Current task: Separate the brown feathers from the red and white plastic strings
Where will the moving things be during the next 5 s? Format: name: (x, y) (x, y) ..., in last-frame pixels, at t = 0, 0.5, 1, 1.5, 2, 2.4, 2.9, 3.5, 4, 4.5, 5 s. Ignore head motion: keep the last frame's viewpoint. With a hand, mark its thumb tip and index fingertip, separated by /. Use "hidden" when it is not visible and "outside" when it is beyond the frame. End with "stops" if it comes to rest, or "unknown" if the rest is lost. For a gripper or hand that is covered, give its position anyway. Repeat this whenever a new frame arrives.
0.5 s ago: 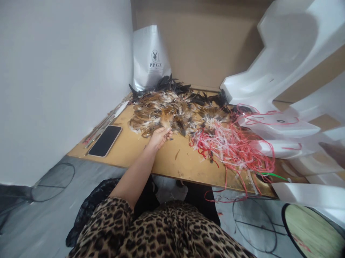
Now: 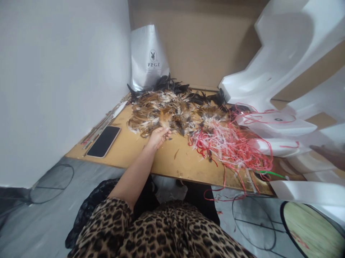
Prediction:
brown feather bundle: (165, 120) (162, 119) (160, 119) (163, 121) (167, 121) (167, 123) (167, 120) (169, 121) (173, 123) (175, 123) (172, 122)
left hand: (170, 129)/(170, 130) (167, 127)/(167, 128) (165, 125)/(165, 126) (168, 127)/(169, 127) (171, 129)/(172, 130) (172, 130)/(173, 132) (172, 129)/(172, 131) (174, 131)/(174, 134) (174, 132)/(174, 134) (174, 134)/(174, 136) (174, 132)/(174, 133)

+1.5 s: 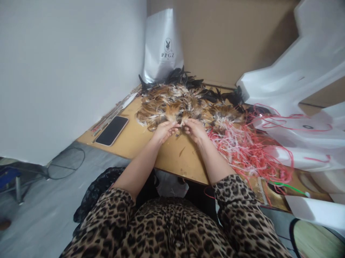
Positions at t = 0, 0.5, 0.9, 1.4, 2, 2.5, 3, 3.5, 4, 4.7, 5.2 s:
brown feather bundle: (172, 115) (176, 117) (176, 118) (176, 115) (178, 116) (182, 118) (184, 119) (181, 118) (175, 115) stops
left hand: (176, 123)/(177, 123) (179, 125)/(180, 126) (180, 127)/(181, 128) (180, 125)/(180, 128) (183, 127)/(182, 130) (182, 128)/(182, 130) (182, 131)/(181, 133) (182, 129)/(182, 129) (179, 125)/(180, 125) stops
right hand: (184, 121)/(185, 123) (182, 121)/(184, 123) (181, 122)/(183, 123) (181, 123)/(181, 123) (181, 124)/(182, 126) (179, 125)/(180, 126) (179, 127)/(183, 130) (180, 124)/(183, 129) (177, 129)/(176, 125) (177, 130)/(177, 125) (198, 127)/(197, 127)

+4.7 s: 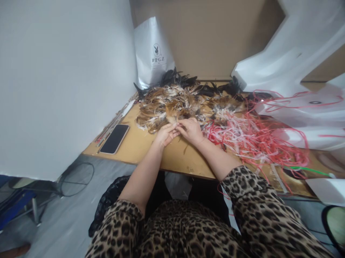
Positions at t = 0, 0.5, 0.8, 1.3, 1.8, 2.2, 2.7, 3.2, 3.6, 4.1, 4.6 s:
brown feather bundle: (171, 115) (172, 114) (174, 115) (173, 115) (177, 117) (181, 119) (178, 117) (188, 121) (188, 124) (200, 138) (184, 118)
short red plastic string: hidden hidden (203, 140) (203, 126) (198, 119) (191, 126) (189, 128) (189, 130) (190, 131) (193, 138) (184, 130)
left hand: (176, 124)/(178, 124) (177, 124)/(179, 123) (178, 124)/(180, 124) (177, 124)/(179, 123) (182, 127)/(184, 126) (184, 129)/(187, 129) (182, 127)/(184, 127) (188, 132)/(187, 135) (189, 134)/(187, 137) (197, 143)/(194, 148) (183, 128)/(184, 129)
right hand: (177, 127)/(176, 123) (197, 121)/(196, 122) (203, 137)/(202, 138) (204, 123)/(205, 125) (202, 116)/(202, 118) (196, 120)/(197, 121) (194, 126)/(193, 124) (194, 128)/(193, 129) (194, 128)/(194, 129) (191, 132)/(191, 133) (188, 131)/(187, 133)

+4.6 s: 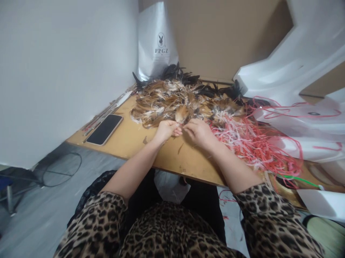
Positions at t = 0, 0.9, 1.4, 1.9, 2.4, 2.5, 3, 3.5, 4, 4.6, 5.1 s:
brown feather bundle: (182, 115) (183, 115) (184, 117) (194, 124) (190, 118) (190, 118) (188, 120) (185, 122) (186, 124) stops
short red plastic string: (181, 127) (181, 127) (180, 128) (189, 132) (186, 130) (186, 130) (185, 129) (185, 132) (185, 134) stops
left hand: (180, 125)/(181, 127) (183, 124)/(183, 126) (182, 126)/(181, 129) (188, 135)/(188, 138) (186, 132)/(186, 134) (186, 131)/(187, 133) (185, 130)/(184, 132) (186, 129)/(186, 131) (185, 135)/(184, 134) stops
right hand: (185, 129)/(183, 130) (185, 127)/(185, 130) (183, 130)/(183, 133) (189, 131)/(189, 132) (186, 128)/(188, 129) (186, 128)/(188, 129) (188, 129)/(190, 130) (185, 131)/(187, 132) (187, 134)/(189, 137) (186, 131)/(184, 131) (187, 134)/(184, 135)

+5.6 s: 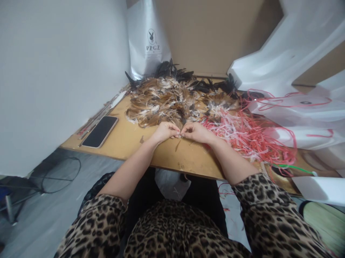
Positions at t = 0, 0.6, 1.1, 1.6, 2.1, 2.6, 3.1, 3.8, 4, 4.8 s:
brown feather bundle: (180, 121) (179, 122) (178, 124) (178, 124) (178, 126) (178, 126) (177, 127) (188, 105) (196, 107) (190, 113)
left hand: (180, 133)/(179, 132) (181, 135)/(181, 133) (178, 133)/(182, 132) (178, 132)/(180, 132) (176, 132)/(178, 133) (174, 133)/(175, 135) (176, 132)/(178, 128) (185, 114)/(183, 115) (191, 117)/(190, 117) (190, 118)/(186, 119)
right hand: (182, 135)/(181, 136) (182, 132)/(180, 133) (182, 133)/(183, 136) (182, 133)/(181, 134) (184, 132)/(183, 133) (185, 133)/(184, 132) (186, 132)/(185, 131) (200, 109)/(200, 113) (195, 113)/(195, 116) (189, 120)/(192, 122)

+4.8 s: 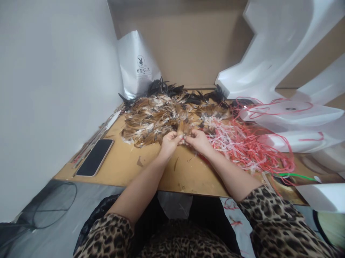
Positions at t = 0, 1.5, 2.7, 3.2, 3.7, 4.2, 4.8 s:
brown feather bundle: (184, 130) (190, 128) (234, 98) (223, 111) (221, 111) hidden hidden
left hand: (184, 136)/(181, 136) (189, 138)/(184, 139) (181, 134)/(181, 133) (183, 134)/(182, 134) (183, 134)/(182, 133) (170, 128)/(172, 130) (168, 128)/(170, 130)
right hand: (183, 138)/(187, 139) (187, 133)/(189, 135) (231, 103)/(236, 109) (222, 115)/(222, 116) (224, 113)/(224, 114) (196, 113)/(195, 113) (184, 129)/(184, 129)

